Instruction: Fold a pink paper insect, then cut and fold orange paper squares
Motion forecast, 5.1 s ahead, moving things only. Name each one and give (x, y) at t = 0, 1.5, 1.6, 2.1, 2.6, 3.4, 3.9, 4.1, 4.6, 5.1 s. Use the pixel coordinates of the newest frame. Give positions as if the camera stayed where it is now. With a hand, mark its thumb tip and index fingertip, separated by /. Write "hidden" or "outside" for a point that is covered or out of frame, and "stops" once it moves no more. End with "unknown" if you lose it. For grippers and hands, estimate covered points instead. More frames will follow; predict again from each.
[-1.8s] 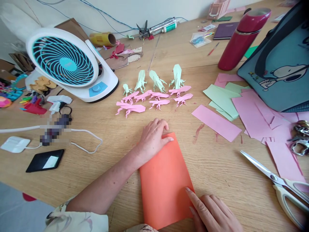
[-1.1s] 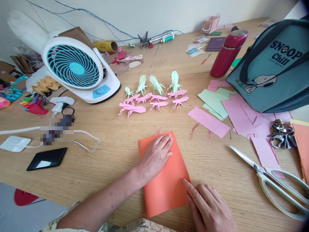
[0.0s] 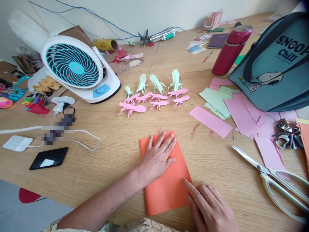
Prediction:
folded orange paper sheet: (164, 171) (166, 166) stops
left hand: (174, 155)/(176, 139) (187, 174)/(180, 141) (186, 174)/(180, 141) (185, 174)/(179, 141) (184, 175)/(178, 141) (186, 166)/(179, 143) stops
right hand: (191, 196)/(184, 180) (203, 224)/(196, 201) (204, 224)/(198, 202) (205, 224)/(199, 203) (203, 223)/(199, 202) (203, 220)/(197, 199) (202, 222)/(196, 199) (202, 221)/(196, 199) (203, 223)/(195, 199) (205, 224)/(194, 201)

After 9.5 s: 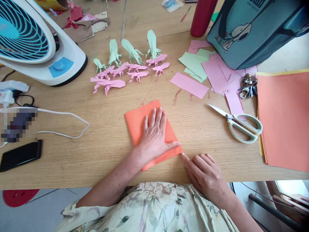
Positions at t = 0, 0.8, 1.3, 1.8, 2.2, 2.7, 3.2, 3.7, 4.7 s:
right hand: (189, 164)/(180, 153) (188, 165)/(181, 154) (187, 166)/(179, 153) (186, 165)/(178, 153) (187, 164)/(178, 152) (186, 165)/(179, 152) (187, 166)/(179, 152) (183, 156)/(175, 143) (147, 122)/(146, 109)

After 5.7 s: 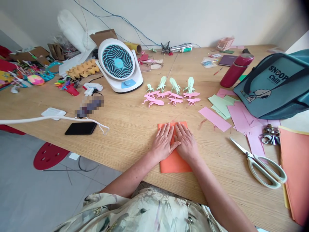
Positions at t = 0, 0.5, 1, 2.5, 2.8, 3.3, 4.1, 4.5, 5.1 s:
left hand: (181, 143)/(173, 127) (175, 139)/(171, 126) (184, 160)/(173, 139) (166, 150)/(166, 134) (177, 150)/(178, 131) (165, 140)/(169, 128) stops
right hand: (175, 136)/(175, 126) (176, 136)/(176, 126) (175, 136)/(176, 126) (176, 136)/(176, 126) (176, 137)/(176, 126) (174, 138)/(174, 128) (162, 160)/(160, 150) (164, 176)/(160, 164) (162, 175)/(159, 162)

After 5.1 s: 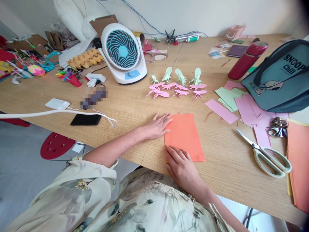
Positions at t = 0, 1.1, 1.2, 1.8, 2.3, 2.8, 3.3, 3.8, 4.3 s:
folded orange paper sheet: (183, 137) (183, 137) (183, 138) (182, 137) (182, 137) (186, 137) (185, 147) (190, 152) (206, 131)
left hand: (169, 129)/(173, 120) (166, 133)/(174, 119) (166, 131)/(173, 118) (164, 119)/(166, 111) (164, 112)/(166, 111) (168, 124)/(167, 119) (166, 123)/(165, 121) (165, 117)/(165, 120) (181, 118)/(196, 127)
right hand: (168, 162)/(165, 151) (166, 163)/(163, 152) (166, 163)/(163, 151) (165, 161)/(163, 150) (164, 162)/(163, 150) (166, 162)/(167, 149) (172, 174)/(173, 156) (206, 179)/(199, 167) (225, 143)/(221, 140)

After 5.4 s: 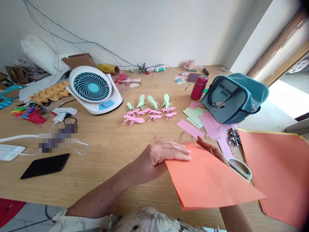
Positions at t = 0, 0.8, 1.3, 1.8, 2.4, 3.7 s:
folded orange paper sheet: (205, 179) (176, 155) (169, 150) (161, 146) (157, 144) (161, 152)
white-handled scissors: (232, 165) (232, 165) (225, 161) (225, 164) (195, 181) (197, 188)
left hand: (178, 159)/(192, 161) (166, 146)/(171, 144) (164, 147)/(166, 145) (153, 143)/(155, 139) (148, 141)/(152, 139) (154, 146)/(154, 142)
right hand: (209, 154)/(201, 147) (191, 161)/(186, 154) (221, 163)/(219, 154) (227, 171)/(229, 170) (198, 185)/(184, 190) (203, 191)/(190, 207)

